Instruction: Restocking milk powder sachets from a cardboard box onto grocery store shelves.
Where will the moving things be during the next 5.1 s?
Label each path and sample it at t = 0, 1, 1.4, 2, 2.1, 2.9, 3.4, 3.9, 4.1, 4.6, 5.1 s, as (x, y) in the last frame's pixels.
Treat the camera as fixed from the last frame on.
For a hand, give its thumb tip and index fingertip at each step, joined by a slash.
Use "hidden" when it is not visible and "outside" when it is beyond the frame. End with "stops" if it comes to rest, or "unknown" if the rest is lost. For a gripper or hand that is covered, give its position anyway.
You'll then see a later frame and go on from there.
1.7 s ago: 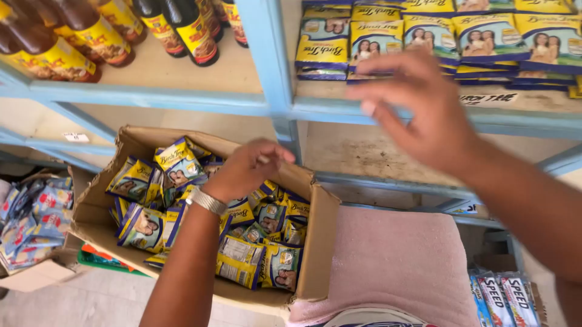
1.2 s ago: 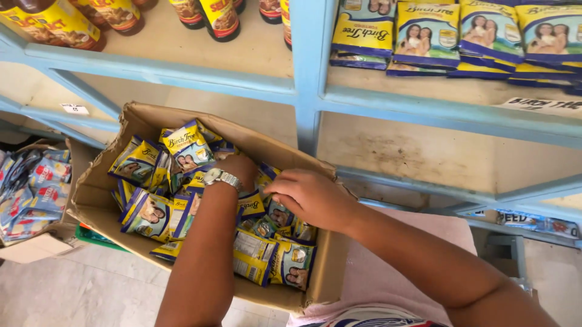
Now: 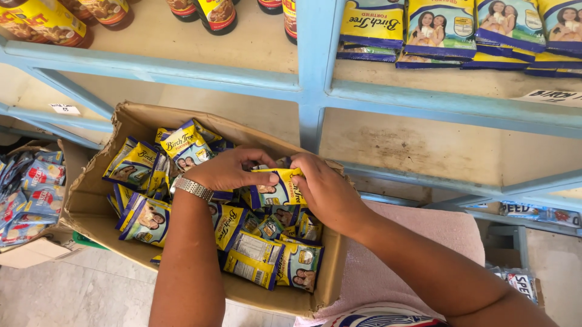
yellow Birch Tree milk powder sachet: (277, 188) (279, 166) (282, 166) (277, 175) stops
left hand: (274, 180)/(275, 173) (263, 156)/(271, 133) (271, 161)/(278, 138) (274, 154)/(270, 154) (277, 155)/(278, 154) (280, 150)/(278, 155) (278, 153)/(277, 158) (279, 149)/(279, 154) (279, 149)/(277, 153) (279, 155)/(278, 158) (281, 153)/(280, 158)
right hand: (293, 179)/(296, 166) (287, 199)/(296, 147) (301, 173)/(298, 162) (298, 174)/(300, 163) (298, 175)/(301, 162) (295, 173)/(301, 162) (351, 185)/(358, 169) (362, 219)/(359, 209) (364, 216)/(360, 205) (362, 202)/(358, 192) (426, 200)/(428, 200)

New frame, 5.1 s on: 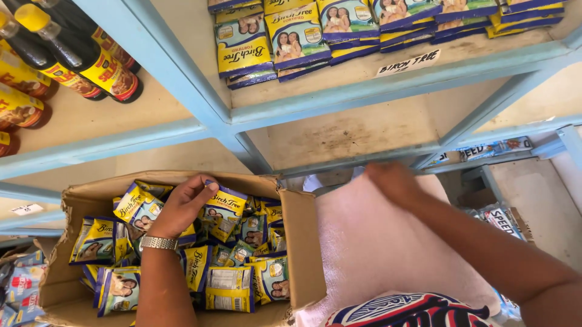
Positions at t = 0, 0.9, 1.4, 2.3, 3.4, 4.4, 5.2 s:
yellow Birch Tree milk powder sachet: (222, 208) (308, 168) (355, 116) outside outside outside outside
left hand: (215, 188)/(218, 191) (288, 148)/(289, 155) (363, 141)/(347, 109) outside outside (327, 93)/(327, 93) (315, 185)/(310, 182)
right hand: (369, 178)/(372, 177) (345, 183)/(328, 158) (406, 134)/(391, 111) outside outside unknown

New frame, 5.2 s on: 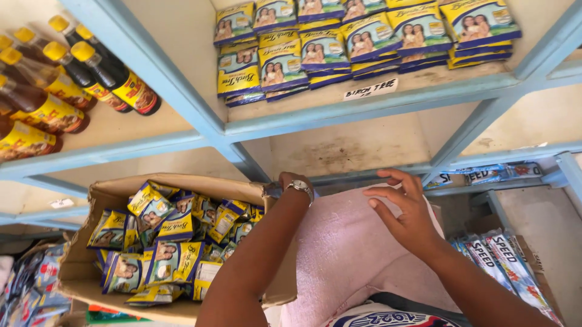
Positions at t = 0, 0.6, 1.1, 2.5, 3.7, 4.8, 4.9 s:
yellow Birch Tree milk powder sachet: hidden hidden hidden (217, 223) (217, 229) (224, 206) (232, 201)
left hand: (308, 195)/(305, 193) (260, 186)/(256, 184) (251, 274)/(251, 262) (201, 202)/(215, 209) (220, 205)/(221, 214) (209, 205)/(214, 184) (214, 200)/(217, 179)
right hand: (370, 205)/(366, 193) (337, 217)/(330, 208) (233, 260)/(231, 254) (242, 258)/(234, 237) (243, 255)/(231, 248) (247, 229)/(253, 189) (255, 218)/(258, 184)

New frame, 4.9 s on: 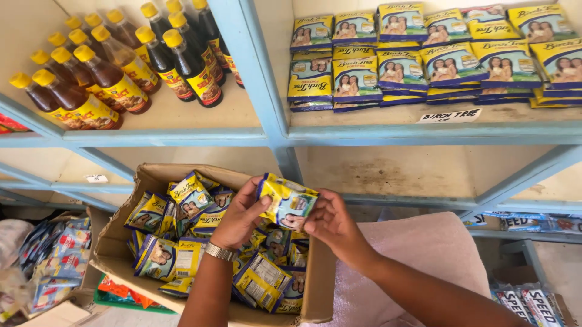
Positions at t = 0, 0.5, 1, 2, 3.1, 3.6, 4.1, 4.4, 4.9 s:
yellow Birch Tree milk powder sachet: (287, 203) (335, 195) (341, 191) (373, 206) (395, 204) (445, 157) (486, 11) outside (459, 12)
left hand: (270, 199)/(274, 180) (325, 168)/(324, 180) (331, 165)/(327, 180) (350, 182)/(373, 189) (391, 203)/(393, 197) (440, 167)/(432, 146) (467, 35)/(460, 1) (452, 15)/outside (450, 16)/outside
right hand: (309, 225)/(316, 192) (350, 198)/(345, 188) (363, 196)/(363, 197) (399, 215)/(397, 198) (415, 225)/(413, 195) (482, 184)/(495, 156) (524, 29)/(533, 8) (492, 7)/outside (479, 11)/outside

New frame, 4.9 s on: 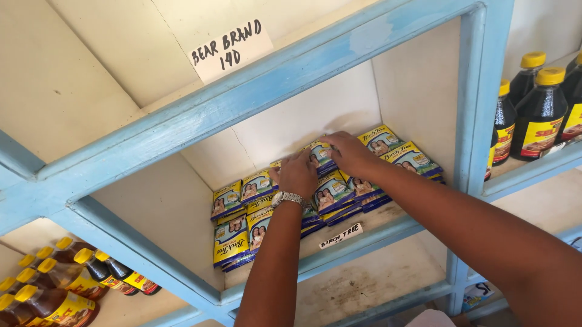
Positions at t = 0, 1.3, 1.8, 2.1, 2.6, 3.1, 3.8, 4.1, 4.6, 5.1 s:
yellow Birch Tree milk powder sachet: (320, 155) (310, 184) stops
left hand: (311, 163)/(310, 149) outside outside outside outside outside outside outside outside outside
right hand: (328, 154)/(323, 143) outside/(361, 324) outside outside outside outside outside outside outside outside

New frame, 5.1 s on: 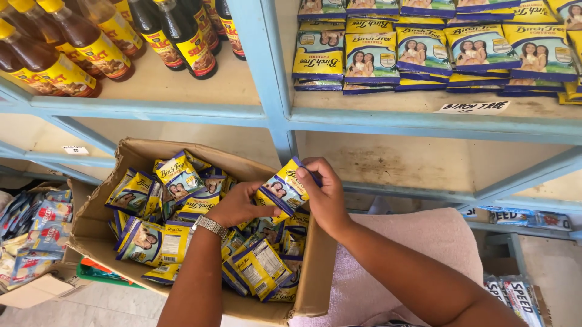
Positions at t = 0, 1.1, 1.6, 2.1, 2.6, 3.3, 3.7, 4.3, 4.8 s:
yellow Birch Tree milk powder sachet: (286, 188) (308, 180) (280, 201) (300, 215) (296, 228) (313, 189) (306, 189) (308, 188) (311, 191)
left hand: (279, 212)/(281, 196) (266, 192)/(268, 174) (257, 192)/(254, 170) (278, 222)/(290, 193) (288, 230)/(296, 214) (290, 200)/(294, 180) (287, 194)/(288, 185) (298, 210)/(297, 177) (291, 196)/(292, 181)
right hand: (299, 172)/(301, 176) (356, 166)/(356, 168) (334, 216)/(329, 210) (322, 208)/(322, 196) (314, 225)/(310, 209) (337, 187)/(335, 181) (321, 204)/(321, 193) (324, 206)/(326, 193) (336, 200)/(335, 195)

